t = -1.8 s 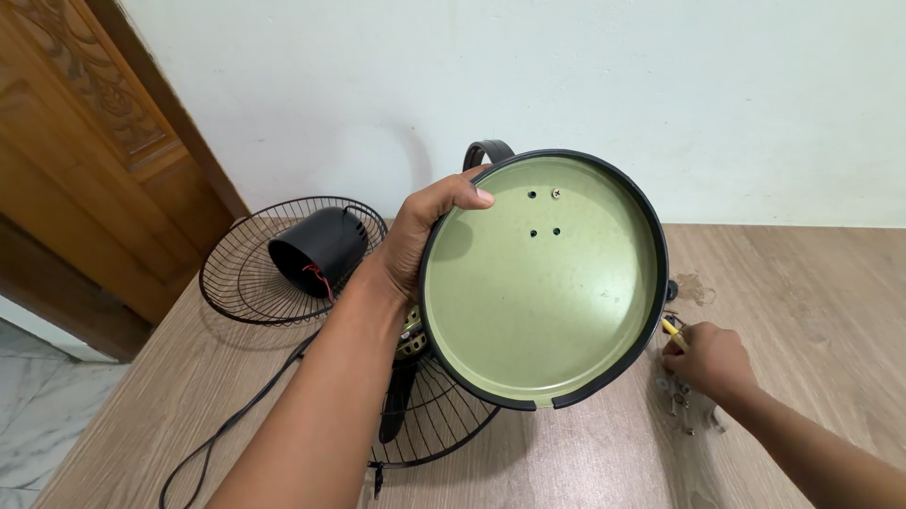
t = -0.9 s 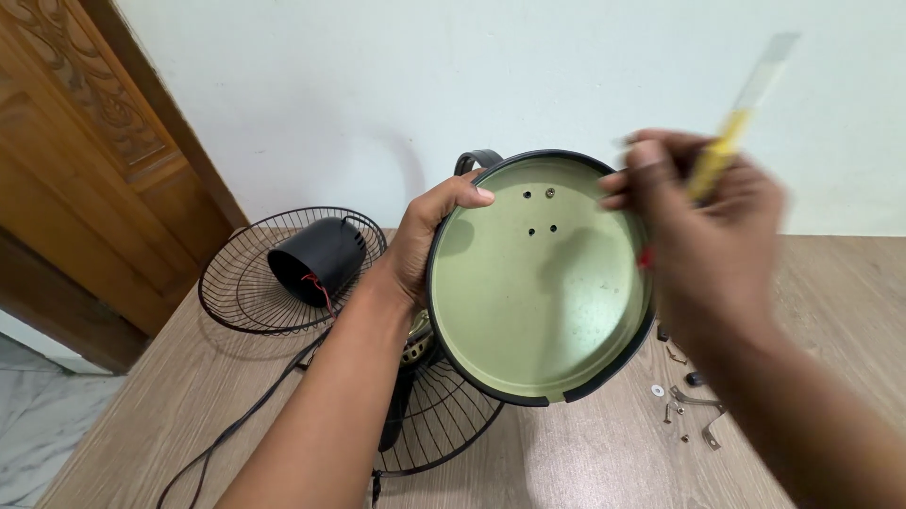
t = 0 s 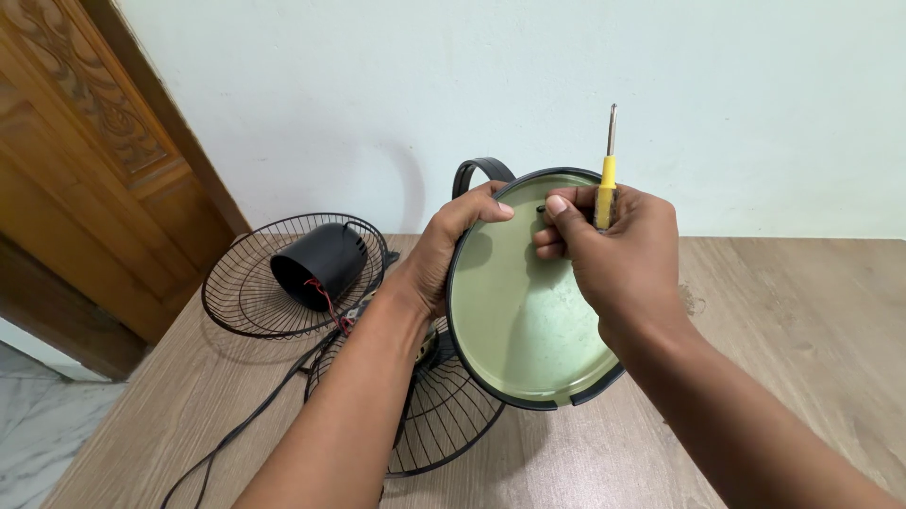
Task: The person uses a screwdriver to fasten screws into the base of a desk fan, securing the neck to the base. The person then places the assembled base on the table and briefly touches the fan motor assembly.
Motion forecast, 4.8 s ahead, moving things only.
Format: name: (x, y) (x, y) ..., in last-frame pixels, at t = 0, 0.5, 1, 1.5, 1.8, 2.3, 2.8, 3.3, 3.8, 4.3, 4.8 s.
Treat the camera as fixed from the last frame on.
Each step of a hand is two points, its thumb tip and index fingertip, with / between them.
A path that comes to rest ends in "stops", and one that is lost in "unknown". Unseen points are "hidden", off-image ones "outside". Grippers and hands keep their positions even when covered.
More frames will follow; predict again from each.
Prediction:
round green fan base with black curved neck: (546, 288) (542, 288) (540, 290) (548, 291) (553, 281) (528, 285) stops
yellow-handled screwdriver: (606, 191) (571, 200) (556, 206) (552, 200) (577, 199) (584, 258) (589, 263) (592, 247) (600, 252) (600, 250) (595, 244)
left hand: (503, 206)/(534, 198) (498, 210)/(526, 202) (500, 212)/(526, 207) (509, 217)/(531, 210) (506, 206)/(529, 200) (502, 223)/(518, 211) (508, 228)/(525, 213) (511, 222)/(530, 207) stops
right hand: (552, 199)/(551, 207) (543, 208)/(553, 220) (542, 216)/(556, 240) (545, 210)/(561, 241) (541, 188)/(548, 248) (583, 267)/(585, 248) (580, 275)/(583, 247) (593, 265)/(585, 233) (590, 263)/(595, 235) (597, 267)/(593, 243) (604, 254)/(592, 233)

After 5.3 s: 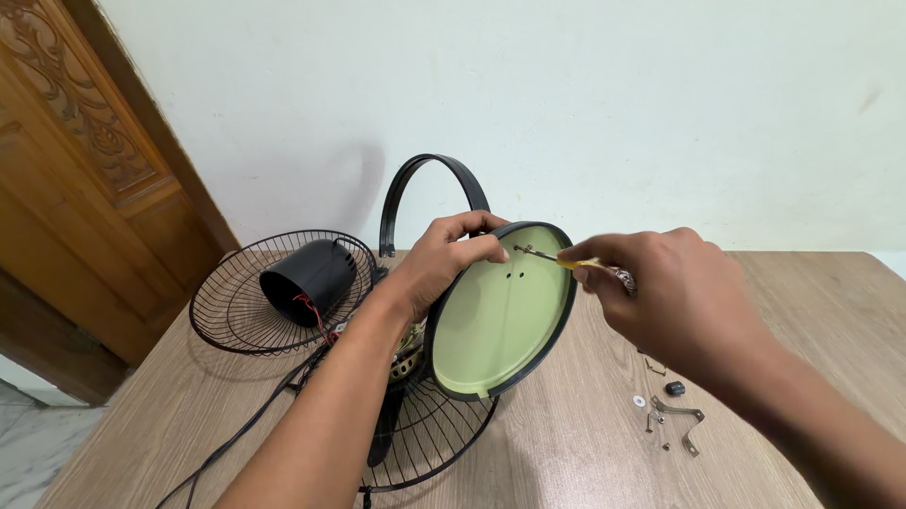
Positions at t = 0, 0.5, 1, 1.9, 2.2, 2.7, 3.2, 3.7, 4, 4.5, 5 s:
yellow-handled screwdriver: (576, 264) (567, 276) (575, 273) (575, 285) (575, 281) (582, 283) (566, 280) (576, 272) (586, 286) (578, 285) (583, 292)
right hand: (587, 279)/(577, 267) (576, 280)/(583, 278) (581, 293)/(581, 269) (567, 277)/(580, 313) (566, 296)/(578, 271) (581, 264)/(586, 278) (570, 285)/(567, 273) (563, 283)/(570, 275) (576, 259)/(562, 279) (549, 294)/(548, 265) (589, 268)/(578, 285)

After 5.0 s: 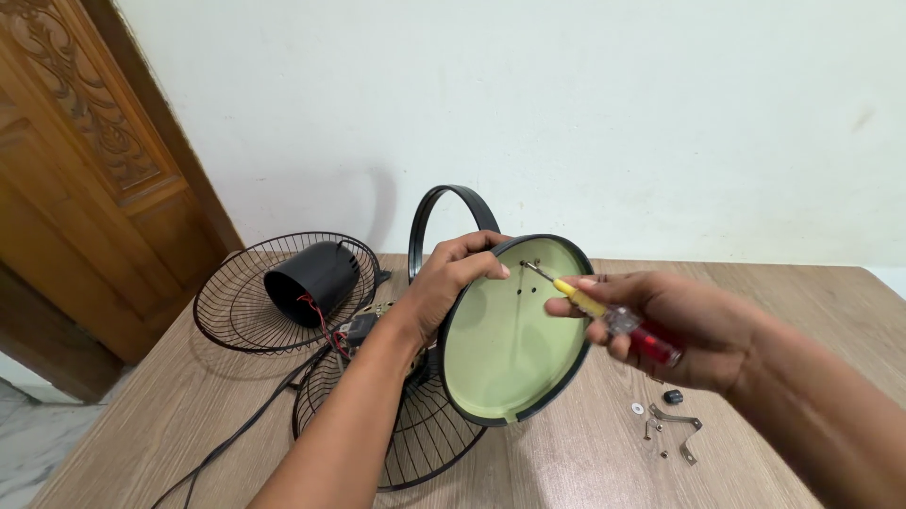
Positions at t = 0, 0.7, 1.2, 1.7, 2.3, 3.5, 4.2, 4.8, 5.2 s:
yellow-handled screwdriver: (586, 304) (565, 290) (572, 288) (571, 285) (567, 287) (568, 282) (574, 296) (582, 289) (570, 277)
right hand: (592, 281)/(581, 297) (553, 282)/(543, 272) (566, 304)/(572, 277) (580, 283)/(582, 274) (579, 295)/(584, 297) (574, 297)/(577, 278) (567, 309)/(567, 293) (573, 305)/(568, 284) (574, 286)/(568, 275)

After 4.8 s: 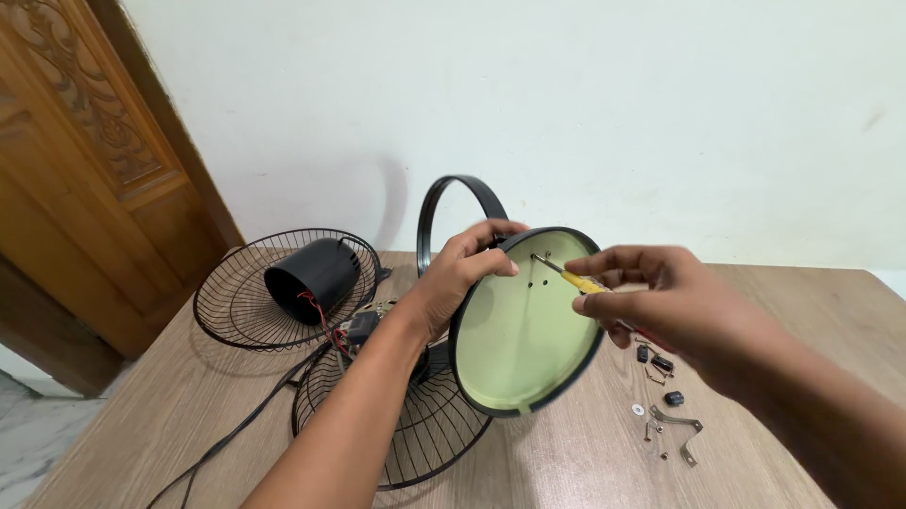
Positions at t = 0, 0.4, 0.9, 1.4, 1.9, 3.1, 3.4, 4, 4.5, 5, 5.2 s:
round green fan base with black curved neck: (527, 321) (526, 322) (524, 313) (524, 311) (528, 310) (526, 280) (527, 277) (542, 261) (543, 273) stops
yellow-handled screwdriver: (589, 287) (577, 274) (586, 280) (569, 270) (582, 276) (688, 375) (678, 379) (658, 208) (591, 226) (611, 220) (598, 220)
small metal screw: (534, 256) (536, 253) (528, 250) (530, 246) (536, 246) (506, 219) (505, 216) (506, 195) (513, 205) stops
small metal screw: hidden hidden hidden hidden hidden hidden hidden (582, 204) (531, 234) (549, 228) (535, 233)
left hand: (512, 265)/(528, 236) (517, 252)/(533, 243) (494, 273)/(520, 236) (500, 269)/(526, 235) (504, 270)/(527, 231) (477, 244)/(492, 214) (477, 240)/(490, 209) (478, 218)/(490, 197) (484, 232)/(498, 211) stops
right hand: (579, 303)/(575, 282) (581, 284)/(575, 273) (587, 262)/(558, 267) (574, 291)/(566, 264) (587, 296)/(587, 282) (677, 393)/(681, 385) (667, 394)/(677, 388) (604, 213)/(599, 228) (541, 231)/(542, 239) (562, 222)/(563, 230) (549, 229)/(548, 235)

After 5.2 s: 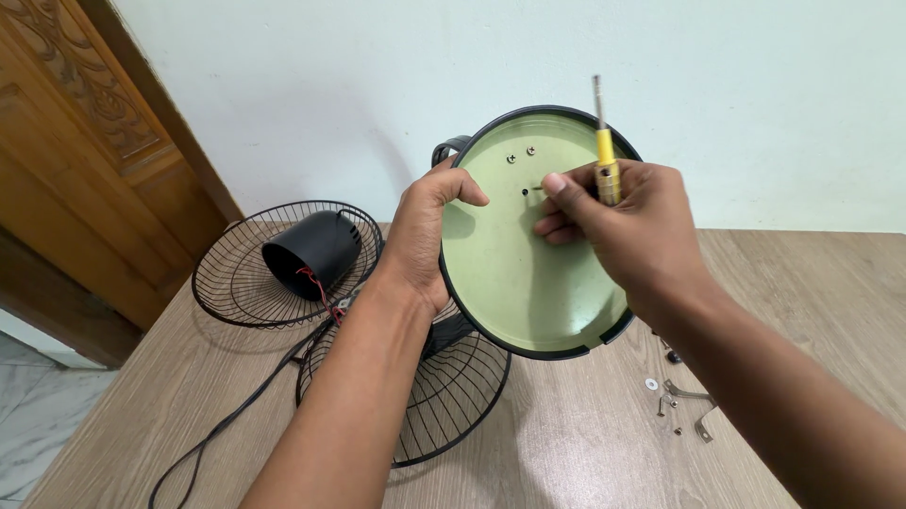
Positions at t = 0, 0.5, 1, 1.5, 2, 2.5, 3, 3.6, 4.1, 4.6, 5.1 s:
round green fan base with black curved neck: (544, 232) (545, 235) (546, 239) (563, 243) (546, 229) (525, 252) (518, 256) (509, 264) (507, 270) (517, 257) (511, 256)
yellow-handled screwdriver: (607, 170) (597, 176) (583, 169) (551, 196) (586, 183) (586, 244) (582, 247) (589, 270) (567, 263) (590, 269) (571, 254)
small metal screw: (511, 158) (513, 162) (518, 163) (516, 163) (513, 163) (512, 189) (515, 196) (520, 207) (516, 214) (517, 197) (517, 195)
small metal screw: (537, 188) (532, 196) (533, 199) (532, 195) (530, 191) (521, 216) (519, 227) (517, 237) (515, 242) (519, 228) (515, 227)
left hand: (477, 193)/(496, 166) (479, 195)/(501, 168) (483, 200)/(507, 170) (502, 210)/(524, 168) (485, 202)/(507, 163) (481, 226)/(503, 180) (486, 232)/(510, 187) (482, 243)/(515, 194) (484, 242)/(514, 199) (478, 236)/(509, 189) (480, 233)/(512, 184)
right hand: (551, 183)/(551, 190) (542, 190)/(544, 199) (537, 187)/(546, 200) (548, 211)/(571, 211) (564, 170)/(578, 197) (573, 252)/(578, 242) (569, 268)/(579, 241) (589, 256)/(575, 268) (561, 266)/(564, 260) (584, 261)/(579, 279) (570, 262)/(559, 246)

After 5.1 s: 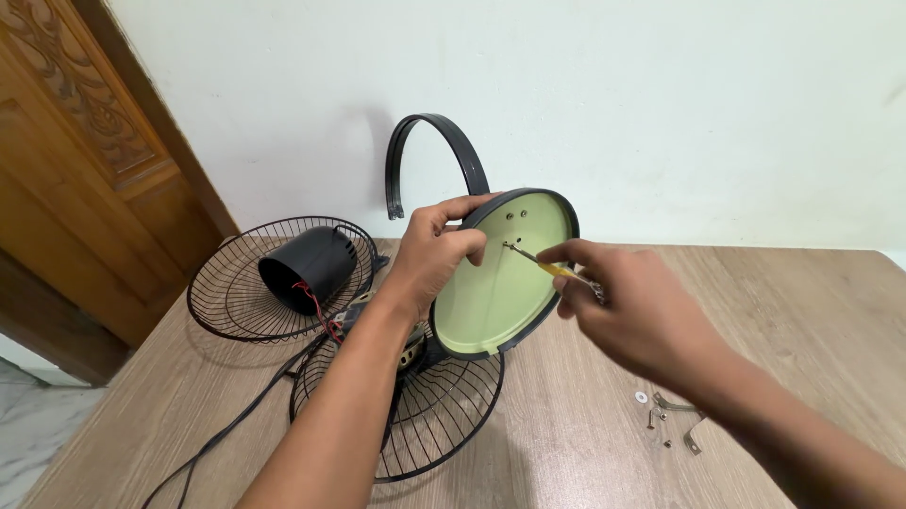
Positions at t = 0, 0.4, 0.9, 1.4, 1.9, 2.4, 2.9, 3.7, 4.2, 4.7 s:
round green fan base with black curved neck: (504, 274) (507, 279) (506, 280) (515, 270) (502, 274) (507, 272) (505, 275) (521, 257) (524, 272) (515, 281)
yellow-handled screwdriver: (562, 273) (569, 282) (560, 275) (572, 276) (560, 272) (567, 281) (558, 275) (577, 263) (580, 261) (568, 274)
small metal screw: (510, 216) (510, 221) (515, 224) (515, 211) (518, 220) (520, 217) (517, 217) (513, 192) (524, 210) (526, 224)
small metal screw: (508, 246) (510, 251) (511, 253) (516, 240) (511, 248) (515, 245) (511, 246) (517, 224) (523, 240) (520, 251)
left hand: (475, 253)/(505, 206) (475, 259)/(505, 211) (481, 257)/(509, 212) (479, 248)/(506, 203) (486, 252)/(517, 212) (484, 252)/(517, 211) (484, 249)/(516, 208) (485, 231)/(506, 182) (493, 249)/(516, 200) (490, 265)/(521, 213)
right hand: (561, 281)/(550, 265) (572, 275)/(568, 277) (561, 275)/(551, 266) (564, 290)/(565, 280) (555, 275)/(549, 266) (586, 276)/(568, 276) (558, 288)/(550, 263) (564, 273)/(560, 246) (577, 275)/(571, 259) (566, 273)/(562, 272)

